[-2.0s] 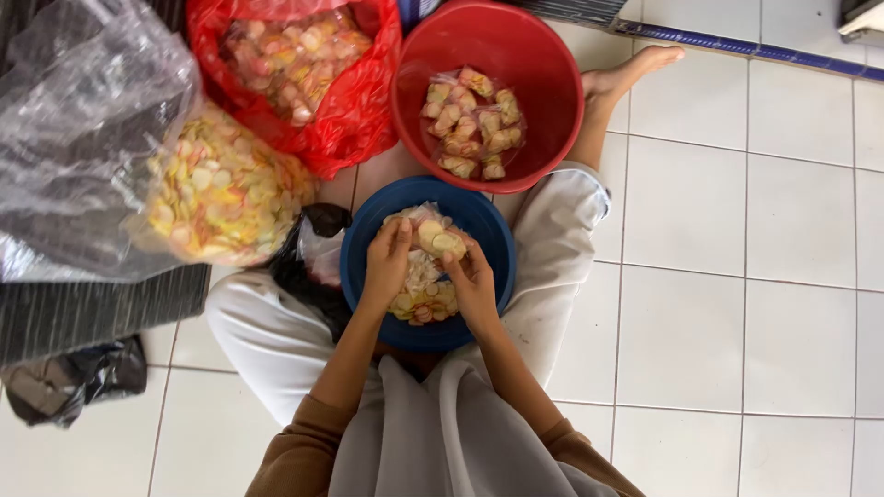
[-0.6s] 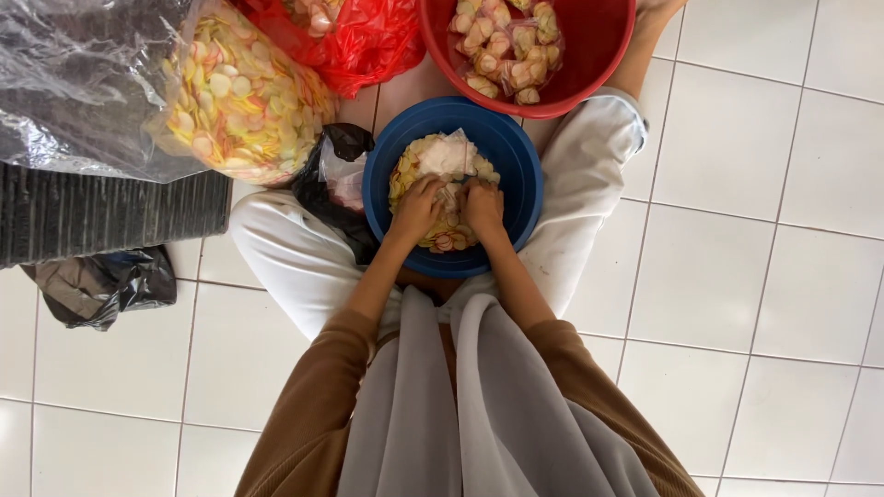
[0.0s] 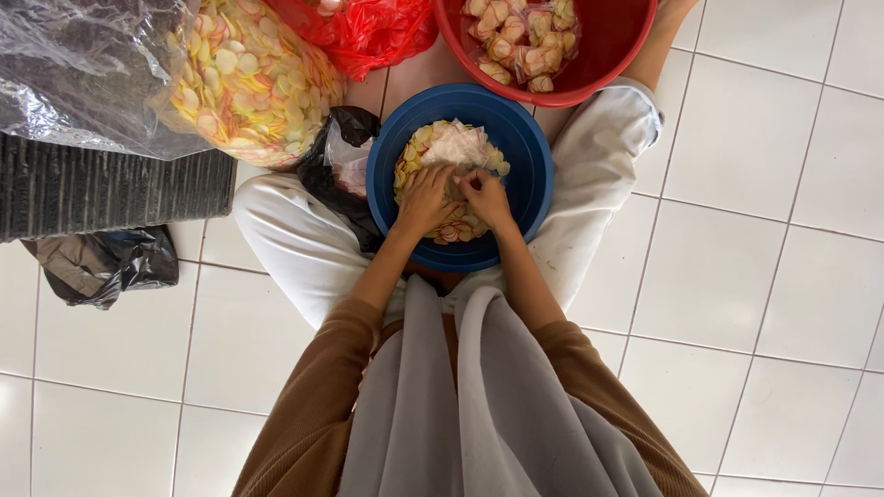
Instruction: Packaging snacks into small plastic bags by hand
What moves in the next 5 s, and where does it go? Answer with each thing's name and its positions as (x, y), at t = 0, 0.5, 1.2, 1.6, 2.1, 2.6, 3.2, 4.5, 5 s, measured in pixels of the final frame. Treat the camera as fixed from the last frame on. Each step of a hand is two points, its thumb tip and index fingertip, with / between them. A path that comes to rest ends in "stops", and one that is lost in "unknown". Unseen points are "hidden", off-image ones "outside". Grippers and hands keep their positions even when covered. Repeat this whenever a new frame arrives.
small clear plastic bag: (454, 188) (449, 180) (450, 181) (450, 179) (448, 187) (442, 199) (446, 234) (407, 163) (424, 172)
left hand: (456, 203)/(455, 164) (461, 193)/(450, 154) (461, 193)/(458, 156) (467, 191)/(452, 155) (446, 178)/(440, 191) (432, 179)/(427, 202) (445, 223)/(464, 227) (423, 169)/(407, 140) (433, 185)/(424, 153)
right hand: (457, 177)/(461, 181) (462, 167)/(459, 176) (462, 182)/(463, 178) (464, 176)/(464, 171) (455, 180)/(457, 180) (449, 197)/(446, 190) (451, 231)/(445, 224) (431, 194)/(428, 183) (453, 161)/(457, 157)

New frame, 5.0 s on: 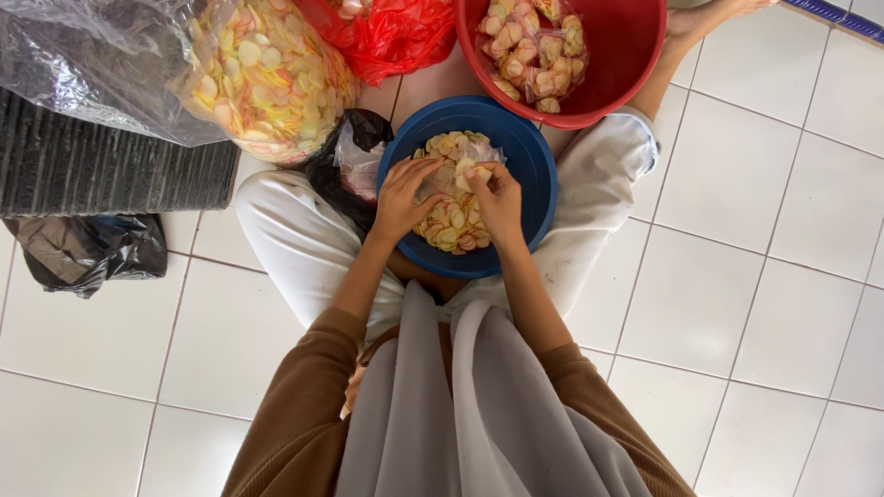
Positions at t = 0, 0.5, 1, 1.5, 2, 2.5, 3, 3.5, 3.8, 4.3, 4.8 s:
small clear plastic bag: (439, 178) (440, 180) (441, 181) (440, 181) (420, 177) (413, 184) stops
small handful of pale round crackers: (477, 175) (459, 182) (445, 181) (443, 181) (424, 189) hidden hidden hidden hidden hidden hidden
small handful of pink and yellow crackers: hidden hidden hidden hidden hidden (452, 231) (471, 204) (465, 201) (468, 197) (473, 195) (475, 190)
left hand: (447, 192)/(442, 160) (443, 191)/(443, 164) (447, 192)/(441, 163) (445, 190)/(441, 161) (410, 161)/(423, 147) (401, 164)/(429, 168) (398, 157)/(427, 166) (397, 160)/(428, 166) (398, 160)/(429, 165) stops
right hand: (469, 170)/(471, 166) (449, 182)/(451, 175) (459, 169)/(458, 165) (462, 170)/(456, 167) (488, 181)/(484, 177) (453, 235)/(455, 218) (480, 192)/(464, 184) (481, 185)/(458, 174) (469, 198)/(464, 180) (487, 180)/(468, 176) (477, 184)/(469, 175)

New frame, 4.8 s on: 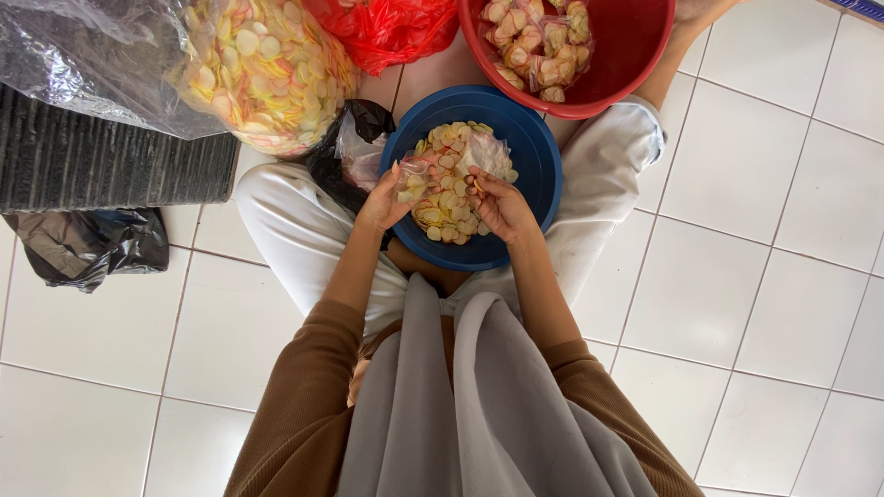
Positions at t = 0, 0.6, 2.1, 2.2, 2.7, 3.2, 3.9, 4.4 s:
small handful of pink and yellow crackers: (477, 184) (458, 162) hidden hidden hidden hidden hidden hidden
small handful of pink and yellow crackers: hidden hidden hidden hidden hidden (455, 187) (465, 159) (429, 175)
left hand: (399, 161)/(430, 160) (402, 164)/(431, 164) (419, 180)/(444, 178) (417, 183)/(443, 176) (396, 167)/(426, 167) (397, 161)/(429, 164) (400, 163)/(433, 168) (413, 176)/(440, 180)
right hand: (478, 178)/(470, 169) (467, 158)/(457, 142) (426, 180)/(411, 159) (424, 178)/(408, 156) (432, 226)/(424, 204) (457, 180)/(448, 178) (467, 151)/(460, 153) (434, 175)/(420, 163)

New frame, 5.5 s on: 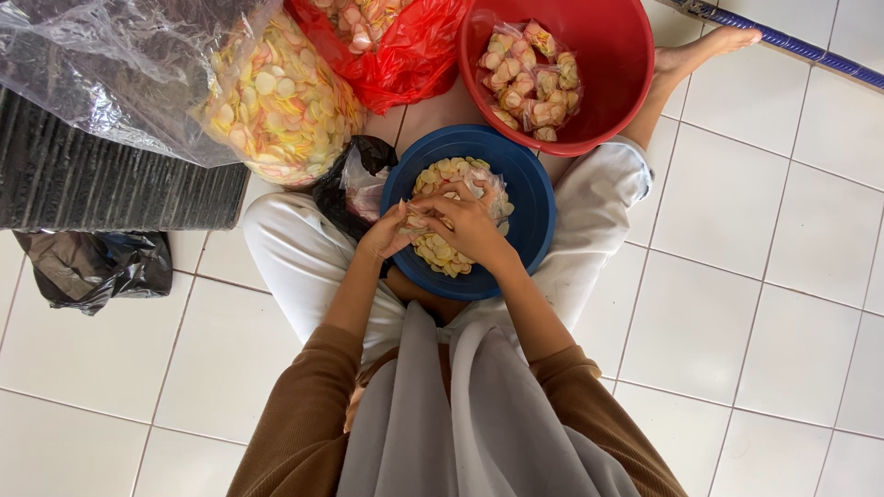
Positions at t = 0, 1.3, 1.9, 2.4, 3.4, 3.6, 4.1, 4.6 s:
small clear plastic bag: (420, 220) (469, 244) (483, 233) (474, 235) (462, 244) (462, 246) (461, 240) (435, 224)
left hand: (403, 199)/(432, 203) (468, 237)/(482, 220) (474, 230)/(492, 223) (458, 226)/(475, 217) (469, 248)/(484, 230) (468, 251)/(484, 227) (469, 251)/(478, 217) (434, 235)/(437, 203)
right hand: (417, 217)/(414, 207) (472, 233)/(476, 216) (499, 231)/(508, 215) (487, 238)/(505, 221) (475, 243)/(480, 228) (481, 245)/(488, 230) (491, 235)/(495, 222) (512, 193)/(508, 175)

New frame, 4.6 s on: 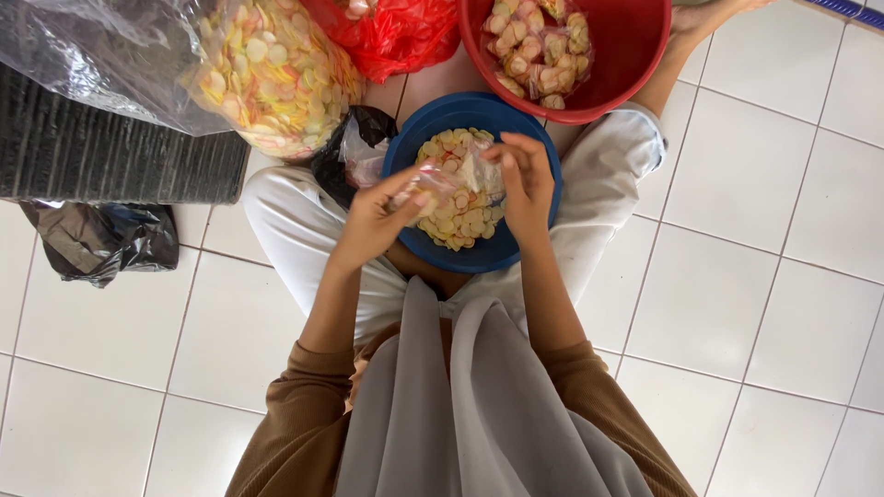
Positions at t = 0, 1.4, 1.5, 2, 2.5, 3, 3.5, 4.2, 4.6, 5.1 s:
small clear plastic bag: (427, 189) (440, 225) (446, 227) (451, 222) (453, 226) (450, 228) (451, 235) (445, 262) (433, 265) (434, 247)
small handful of pink and yellow crackers: hidden (495, 178) (493, 184) (472, 201) hidden hidden hidden hidden hidden hidden
left hand: (427, 201)/(429, 167) (420, 206)/(450, 204) (434, 208)/(463, 191) (441, 207)/(459, 189) (443, 211)/(461, 187) (431, 213)/(457, 205) (441, 202)/(467, 238) (464, 256)/(461, 274) (448, 250)/(453, 274) (444, 227)/(451, 255)
right hand: (507, 156)/(504, 136) (496, 176)/(493, 155) (494, 181)/(492, 160) (485, 207)/(462, 185) (467, 209)/(461, 199) (456, 218)/(456, 212) (461, 215)/(455, 208) (452, 245)/(433, 203) (491, 147)/(478, 134) (494, 141)/(494, 143)

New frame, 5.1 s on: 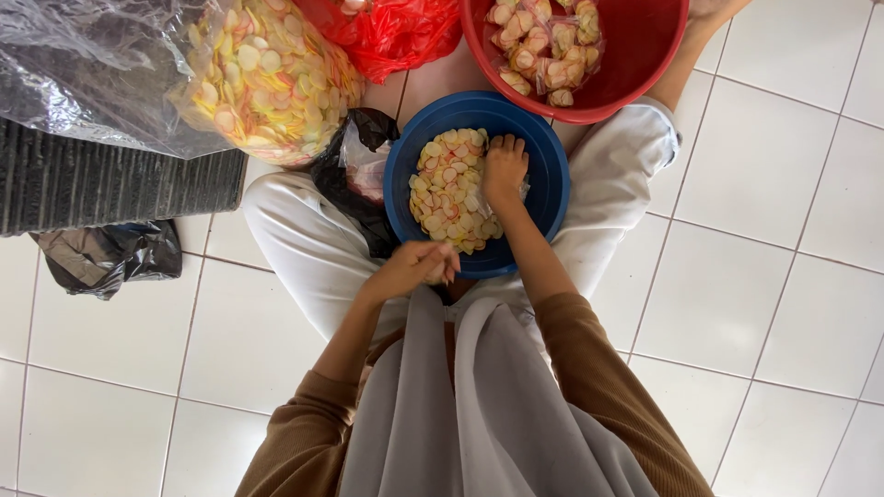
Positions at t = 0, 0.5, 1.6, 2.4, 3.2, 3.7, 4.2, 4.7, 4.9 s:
small clear plastic bag: (439, 265) (419, 180) (417, 186) (416, 196) (411, 181) (416, 178) stops
stack of empty clear plastic bags: (492, 193) (479, 199) (479, 199) (479, 199) (479, 199) (489, 223) (501, 211) stops
left hand: (449, 245)/(456, 273) (425, 162)/(438, 167) (443, 184)/(431, 174) (443, 193)/(432, 184) (419, 174)/(426, 172) (405, 163)/(428, 174) stops
right hand: (500, 142)/(499, 144) (488, 151)/(486, 140) (440, 174)/(448, 170) (424, 184)/(413, 196) (476, 163)/(445, 152) (501, 239)/(489, 210) (434, 230)/(425, 206) (499, 191)/(492, 172) (464, 210)/(459, 199)

